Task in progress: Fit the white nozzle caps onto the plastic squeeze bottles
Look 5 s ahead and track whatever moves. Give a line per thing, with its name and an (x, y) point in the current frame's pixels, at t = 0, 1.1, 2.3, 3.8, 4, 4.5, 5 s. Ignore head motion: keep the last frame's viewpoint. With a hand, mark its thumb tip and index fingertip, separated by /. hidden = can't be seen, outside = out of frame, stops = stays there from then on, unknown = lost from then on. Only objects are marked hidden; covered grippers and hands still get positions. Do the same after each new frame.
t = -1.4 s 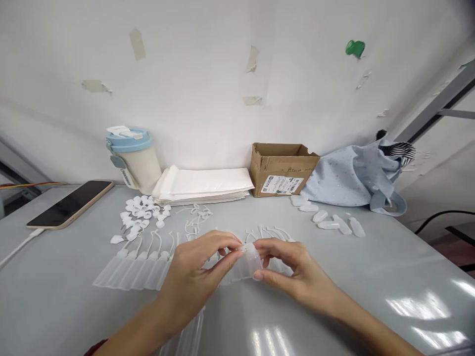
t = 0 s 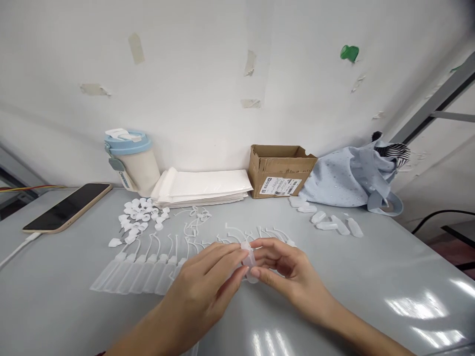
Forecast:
translucent squeeze bottle with white nozzle: (251, 265) (237, 301) (207, 332) (204, 335) stops
translucent squeeze bottle: (307, 209) (307, 209) (307, 209) (307, 209) (307, 209) (305, 211) (252, 254)
white nozzle cap with thin strap: hidden hidden hidden hidden (191, 220) (189, 209) (227, 246)
left hand: (241, 267)/(252, 255) (229, 315)/(239, 286) (193, 347)/(208, 315) (193, 228)/(188, 244) (193, 221)/(191, 233) (190, 217)/(192, 216) (224, 252)/(226, 255)
right hand: (251, 270)/(248, 249) (251, 268)/(256, 264) (269, 246)/(270, 253) (323, 210)/(318, 208) (317, 212)/(310, 209) (311, 213)/(298, 209) (261, 256)/(254, 242)

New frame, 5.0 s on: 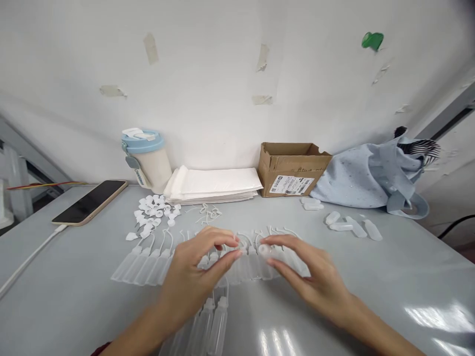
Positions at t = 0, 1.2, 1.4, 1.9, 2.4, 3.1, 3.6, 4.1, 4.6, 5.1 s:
translucent squeeze bottle: (272, 254) (259, 271) (261, 273) (261, 272) (260, 275) (266, 279) (264, 281) (260, 279) (260, 282) (259, 304)
white nozzle cap with thin strap: (239, 244) (254, 261) (256, 262) (257, 259) (257, 263) (261, 260) (261, 256) (259, 255) (260, 258) (257, 270)
left hand: (236, 250)/(238, 253) (247, 267)/(252, 265) (248, 270)/(254, 272) (248, 266)/(254, 265) (245, 270)/(258, 268) (253, 286)/(263, 275) (262, 293)/(264, 266) (248, 282)/(263, 267) (243, 288)/(263, 272) (251, 316)/(261, 275)
right hand: (274, 256)/(266, 241) (263, 278)/(256, 262) (264, 278)/(259, 259) (263, 275)/(259, 265) (264, 278)/(259, 268) (271, 275)/(267, 260) (269, 271)/(269, 262) (264, 274)/(262, 261) (257, 284)/(262, 271) (261, 302)/(259, 287)

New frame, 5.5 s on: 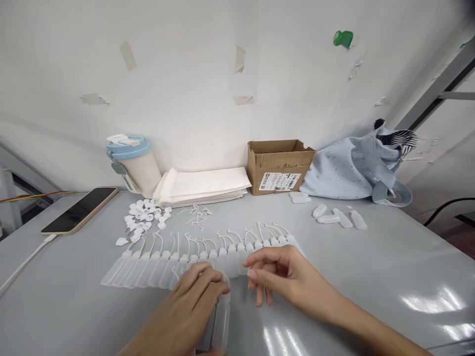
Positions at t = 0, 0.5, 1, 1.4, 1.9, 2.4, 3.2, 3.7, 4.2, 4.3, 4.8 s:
translucent squeeze bottle: (301, 200) (301, 200) (301, 200) (301, 200) (301, 200) (301, 200) (302, 203) (306, 206) (307, 203) (303, 208) (251, 254)
white nozzle cap with thin strap: hidden hidden hidden hidden hidden hidden (191, 203) (190, 204) (189, 214) (197, 219) (226, 254)
left hand: (210, 333)/(230, 300) (211, 330)/(227, 296) (212, 339)/(223, 300) (214, 341)/(223, 299) (200, 232)/(205, 232) (199, 221)/(209, 221) (188, 207)/(193, 201) (191, 206)/(191, 207) (192, 207)/(195, 208) (198, 211)/(201, 209) (232, 241)/(235, 243)
right hand: (243, 276)/(242, 276) (254, 251)/(253, 256) (255, 246)/(256, 255) (267, 231)/(267, 239) (304, 199)/(302, 202) (314, 205)/(310, 205) (300, 204)/(293, 200) (298, 205)/(299, 208) (301, 202)/(298, 197) (294, 207)/(291, 199) (254, 262)/(243, 246)

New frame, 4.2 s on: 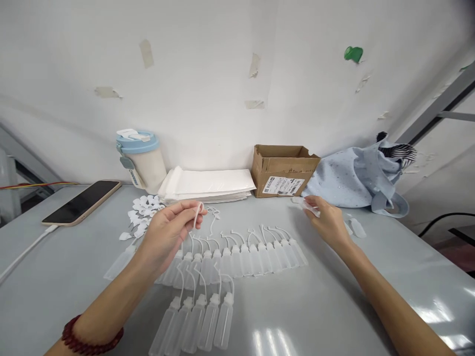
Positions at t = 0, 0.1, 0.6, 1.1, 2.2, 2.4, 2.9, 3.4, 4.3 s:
translucent squeeze bottle: (311, 209) (306, 213) (259, 247) (256, 249) (254, 263) (254, 263) (257, 255) (258, 260) (248, 315)
white nozzle cap with thin strap: (198, 212) (206, 217) (234, 255) (237, 259) (244, 249) (243, 250) (251, 241) (254, 242) (247, 289)
left hand: (201, 204)/(204, 206) (207, 209)/(209, 207) (240, 241)/(243, 242) (245, 246)/(247, 248) (253, 261)/(251, 259) (251, 260)/(251, 257) (243, 258)/(250, 240) (253, 272)/(255, 252) (239, 306)/(240, 306)
right hand: (305, 207)/(301, 201) (299, 211)/(296, 203) (261, 263)/(252, 246) (261, 267)/(247, 245) (252, 265)/(252, 257) (252, 266)/(248, 247) (257, 256)/(254, 248) (256, 256)/(258, 250) (259, 309)/(254, 312)

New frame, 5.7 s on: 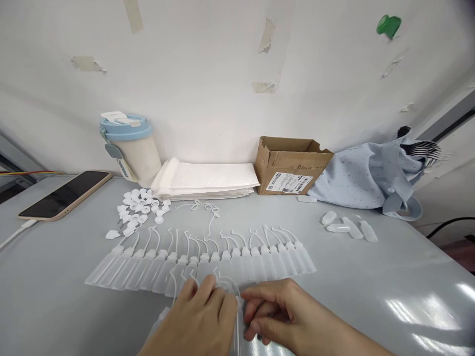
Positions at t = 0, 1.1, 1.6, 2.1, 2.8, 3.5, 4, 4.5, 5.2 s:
translucent squeeze bottle: (307, 199) (307, 199) (307, 199) (307, 198) (309, 204) (262, 246) (254, 257) (254, 260) (254, 261)
white nozzle cap with thin strap: hidden hidden hidden hidden (193, 222) (228, 242) (228, 251) (236, 258) (227, 246)
left hand: (219, 311)/(224, 323) (203, 223)/(211, 222) (217, 224)/(222, 218) (216, 225)/(221, 230) (204, 216)/(203, 213) (231, 239)/(232, 237) (236, 250)/(238, 244) (236, 247)/(238, 244) (236, 246)/(238, 249)
right hand: (260, 333)/(242, 332) (316, 208)/(311, 210) (319, 206)/(305, 207) (308, 206)/(297, 206) (299, 205)/(299, 198) (270, 251)/(274, 251) (260, 263)/(265, 262) (262, 261)/(266, 260) (258, 263)/(265, 260)

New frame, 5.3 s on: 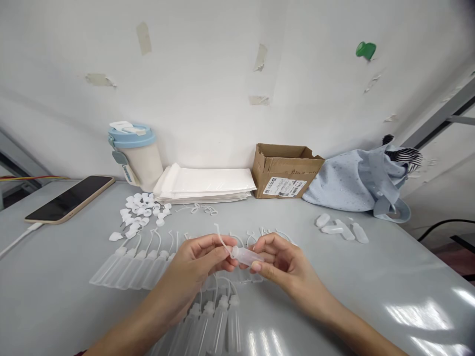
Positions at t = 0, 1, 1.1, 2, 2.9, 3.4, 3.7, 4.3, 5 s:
translucent squeeze bottle: (247, 257) (250, 271) (251, 268) (253, 278) (252, 328) (249, 329) (248, 328) (248, 323) (248, 323)
white nozzle cap with thin strap: (225, 244) (238, 247) (239, 241) (250, 249) (251, 294) (248, 295) (247, 295) (245, 285) (246, 288)
left hand: (232, 244)/(237, 247) (246, 259)/(250, 282) (244, 264)/(250, 260) (246, 286)/(256, 256) (254, 336)/(241, 315) (259, 338)/(239, 315) (266, 336)/(239, 309) (268, 353)/(237, 307) (266, 348)/(233, 311)
right hand: (252, 260)/(257, 255) (252, 271)/(245, 254) (253, 266)/(248, 252) (251, 275)/(248, 264) (256, 333)/(253, 329) (251, 331)/(253, 322) (250, 324)/(250, 317) (252, 323)/(251, 312) (253, 326)/(246, 307)

